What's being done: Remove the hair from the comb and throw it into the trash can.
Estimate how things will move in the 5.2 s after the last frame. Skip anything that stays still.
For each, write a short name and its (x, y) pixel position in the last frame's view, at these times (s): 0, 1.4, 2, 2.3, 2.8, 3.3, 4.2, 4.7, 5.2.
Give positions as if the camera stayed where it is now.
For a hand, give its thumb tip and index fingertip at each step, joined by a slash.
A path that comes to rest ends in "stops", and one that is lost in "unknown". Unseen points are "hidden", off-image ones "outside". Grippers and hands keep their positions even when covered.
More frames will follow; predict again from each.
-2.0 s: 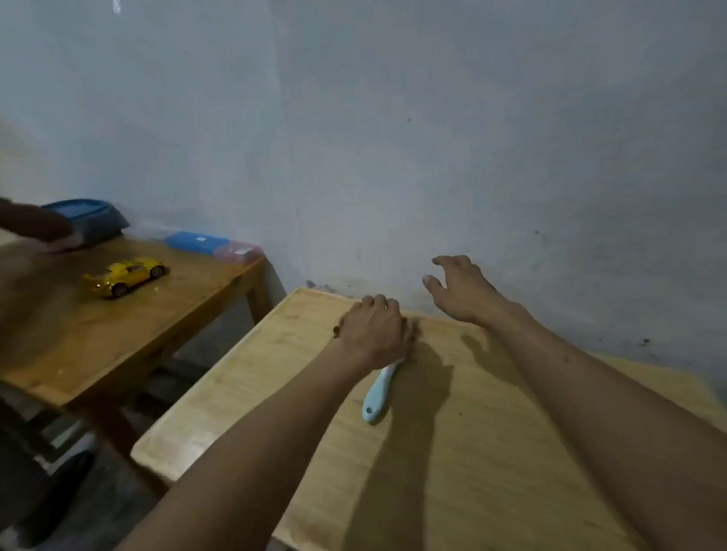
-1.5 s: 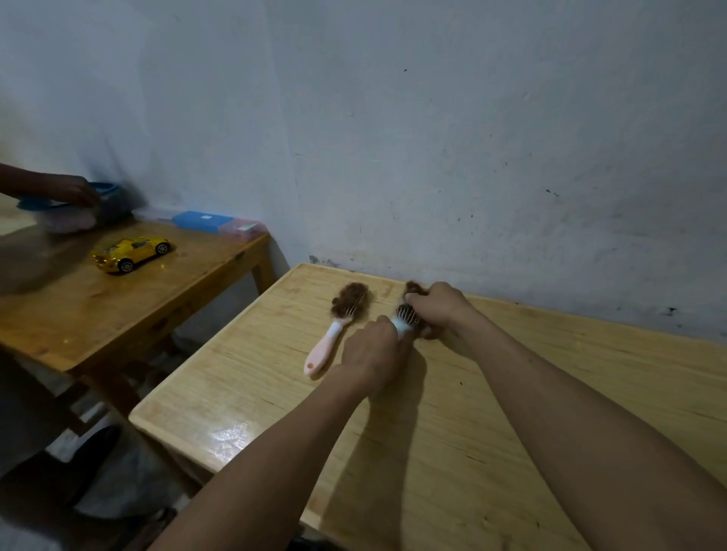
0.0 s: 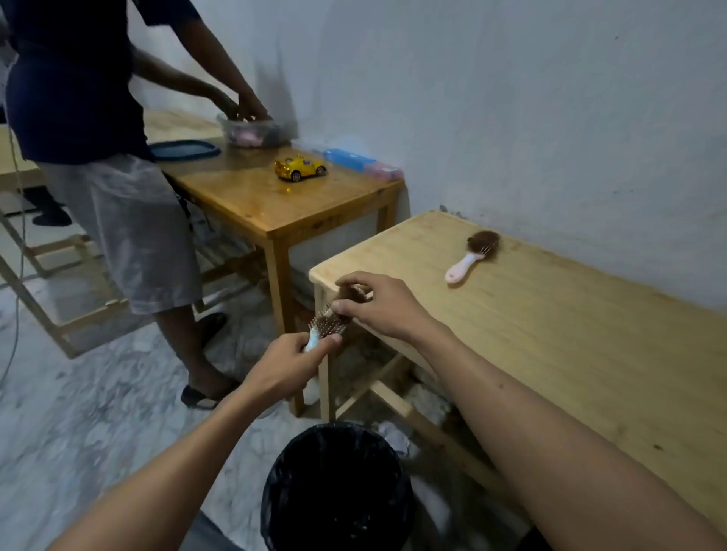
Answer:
light blue hairbrush: (317, 334) (294, 454) (299, 434) (309, 433) (298, 438) (296, 445) (305, 438) (277, 451) (299, 441)
clump of brown hair: (338, 311) (322, 425) (305, 408) (309, 408) (299, 413) (301, 423) (316, 425) (339, 423) (308, 436)
left hand: (339, 332)/(325, 361) (309, 450)/(283, 483) (327, 419)/(314, 451) (334, 450)/(319, 446) (318, 450)/(307, 451) (302, 441)/(306, 469) (313, 436)/(298, 464) (285, 447)/(269, 484) (311, 440)/(291, 460)
right hand: (335, 301)/(337, 283) (355, 402)/(352, 409) (353, 419)/(349, 423) (361, 424)/(358, 428) (362, 422)/(363, 434) (356, 449)/(353, 439) (329, 414)/(331, 418) (352, 404)/(351, 412) (318, 417)/(320, 408)

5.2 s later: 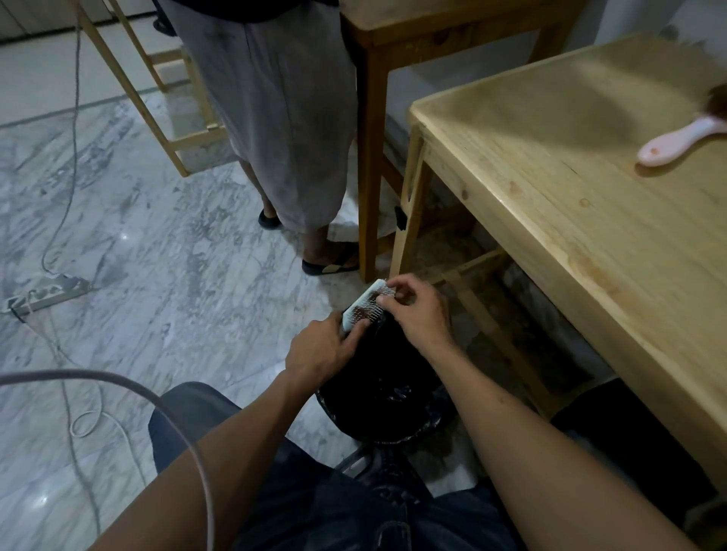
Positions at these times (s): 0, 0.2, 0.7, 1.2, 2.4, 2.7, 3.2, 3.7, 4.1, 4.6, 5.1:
light blue hairbrush: (353, 315) (359, 321) (364, 330) (355, 326) (351, 305) (361, 302) (363, 306) (360, 304) (354, 305) stops
clump of brown hair: (363, 314) (370, 319) (375, 326) (362, 325) (356, 309) (361, 307) (368, 306) (380, 309) (375, 306) (387, 334) hidden
left hand: (366, 318)/(342, 329) (374, 324)/(347, 332) (378, 333)/(348, 338) (367, 328)/(340, 342) (360, 304)/(335, 332) (344, 299)/(344, 316) (347, 307)/(349, 333) (349, 308)/(351, 325) (344, 309)/(340, 322) (350, 312)/(349, 320) (343, 314)/(347, 332)
right hand: (378, 298)/(384, 288) (387, 299)/(386, 299) (387, 313)/(385, 310) (427, 292)/(424, 297) (403, 339)/(391, 318) (409, 327)/(399, 316) (382, 306)/(380, 320) (405, 330)/(401, 311) (392, 298)/(389, 306) (398, 331)/(393, 307) (403, 310)/(399, 309)

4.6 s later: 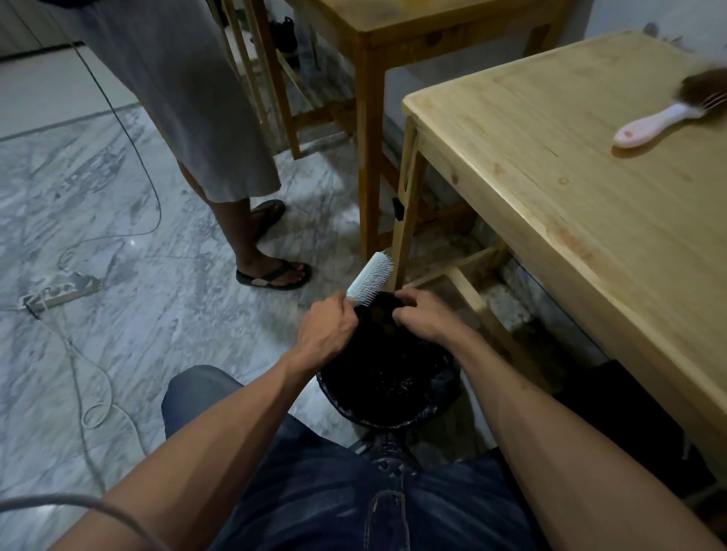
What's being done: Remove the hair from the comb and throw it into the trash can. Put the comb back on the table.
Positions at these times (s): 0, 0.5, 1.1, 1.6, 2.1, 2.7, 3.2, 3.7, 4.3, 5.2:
light blue hairbrush: (359, 291) (354, 291) (346, 296) (344, 292) (361, 288) (333, 297) (349, 291) (340, 291) (338, 265) (700, 69)
left hand: (349, 296)/(349, 305) (343, 297)/(347, 315) (335, 299)/(336, 310) (335, 292)/(329, 301) (350, 294)/(343, 301) (320, 300)/(313, 308) (337, 294)/(329, 298) (335, 300)/(322, 302) (341, 281)/(334, 279) (710, 99)/(663, 102)
right hand: (396, 314)/(391, 293) (401, 295)/(397, 294) (390, 283)/(388, 281) (389, 321)/(388, 295) (382, 279)/(384, 285) (403, 276)/(400, 288) (380, 293)/(383, 292) (392, 274)/(385, 302) (365, 257)/(369, 212) outside

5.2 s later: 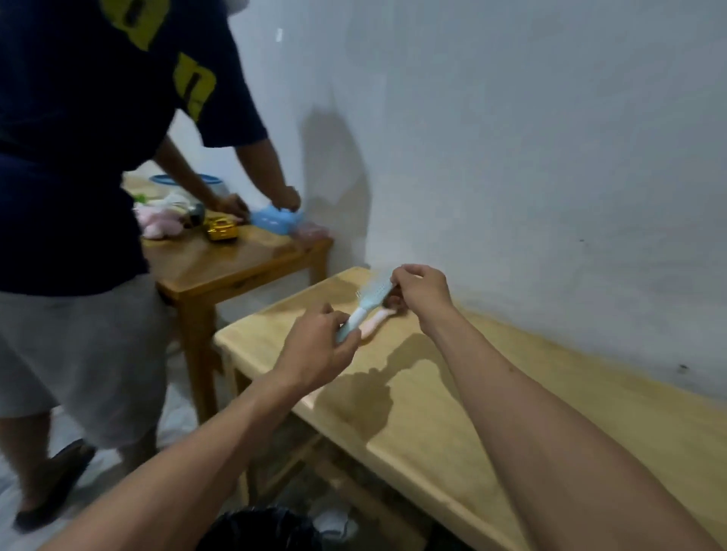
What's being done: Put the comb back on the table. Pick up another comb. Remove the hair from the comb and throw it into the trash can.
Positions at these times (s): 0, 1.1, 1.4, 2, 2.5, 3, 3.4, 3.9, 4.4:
light blue hairbrush: (363, 307) (428, 320) (424, 325) stops
pink hairbrush: (376, 319) (376, 319) (391, 307) (367, 302) (275, 347) (147, 482) outside outside (177, 533)
clump of brown hair: (395, 301) (395, 301) (395, 301) (380, 288) (288, 302) (179, 417) (207, 523) (157, 538) (196, 522)
left hand: (361, 328)/(352, 326) (425, 327)/(413, 316) (411, 311)/(398, 301) (363, 311)/(357, 314) (298, 325)/(297, 328) (181, 430)/(176, 462) (205, 516)/outside (166, 526)/outside (191, 503)/outside
right hand: (395, 279)/(395, 275) (457, 297)/(456, 304) (455, 278)/(459, 291) (395, 281)/(393, 286) (299, 276)/(303, 283) (200, 404)/(202, 394) (237, 505)/(230, 506) (263, 490)/(259, 498) (225, 521)/(218, 518)

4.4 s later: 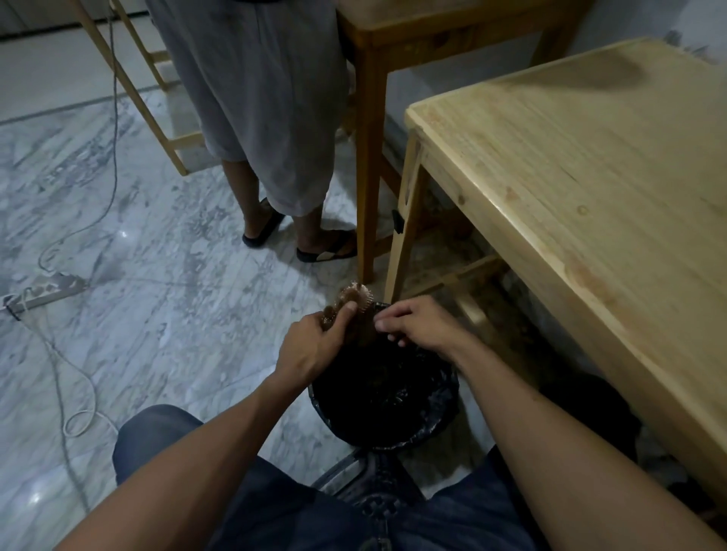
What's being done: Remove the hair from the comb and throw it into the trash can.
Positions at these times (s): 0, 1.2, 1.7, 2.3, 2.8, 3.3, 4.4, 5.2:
pink hairbrush: (337, 315) (313, 314) (322, 317) (340, 307) (308, 308) (306, 306) (336, 303) (330, 308)
clump of brown hair: (352, 309) (330, 309) (339, 318) (357, 310) (322, 304) (318, 304) (364, 328) (385, 347)
left hand: (354, 299)/(343, 339) (310, 340)/(310, 341) (331, 322)/(320, 339) (349, 314)/(335, 328) (316, 312)/(307, 328) (315, 313)/(306, 327) (328, 310)/(337, 328) (321, 309)/(325, 331)
right hand: (380, 324)/(374, 318) (406, 322)/(397, 317) (413, 298)/(410, 297) (372, 321)/(368, 316) (401, 332)/(391, 316) (405, 306)/(404, 314) (397, 337)/(389, 318) (402, 350)/(395, 338)

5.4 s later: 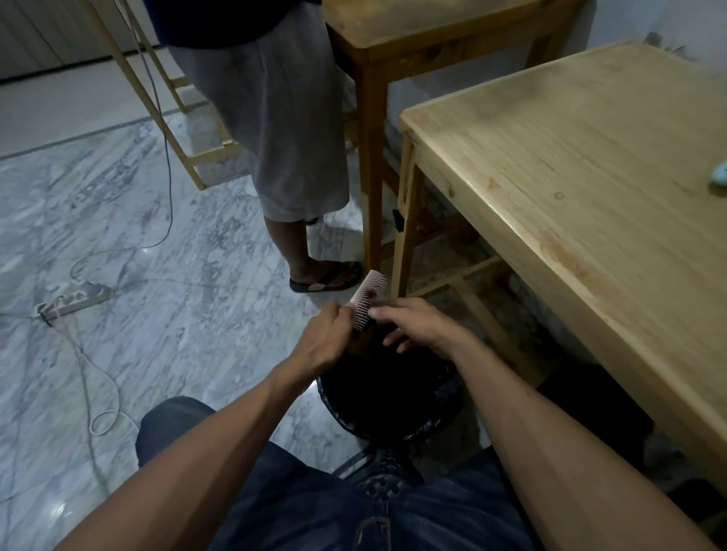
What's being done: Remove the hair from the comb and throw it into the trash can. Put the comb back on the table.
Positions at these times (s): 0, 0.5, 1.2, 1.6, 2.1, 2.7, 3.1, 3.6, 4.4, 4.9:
pink hairbrush: (358, 307) (344, 306) (369, 301) (338, 295) (360, 303) (335, 307) (334, 324) (347, 322) (348, 292) (324, 164)
clump of brown hair: (368, 299) hidden hidden (390, 316) hidden hidden hidden hidden hidden hidden
left hand: (349, 301)/(348, 324) (336, 299)/(335, 322) (358, 292)/(363, 308) (327, 284)/(335, 310) (351, 298)/(357, 306) (327, 314)/(338, 321) (323, 311)/(341, 333) (346, 344)/(357, 329) (341, 313)/(341, 303) (312, 179)/(319, 165)
right hand: (372, 314)/(369, 311) (410, 330)/(405, 325) (370, 328)/(366, 316) (402, 304)/(395, 309) (367, 304)/(371, 306) (391, 283)/(387, 291) (382, 323)/(388, 317) (385, 300)/(384, 314) (380, 251)/(379, 262) (374, 91)/(388, 90)

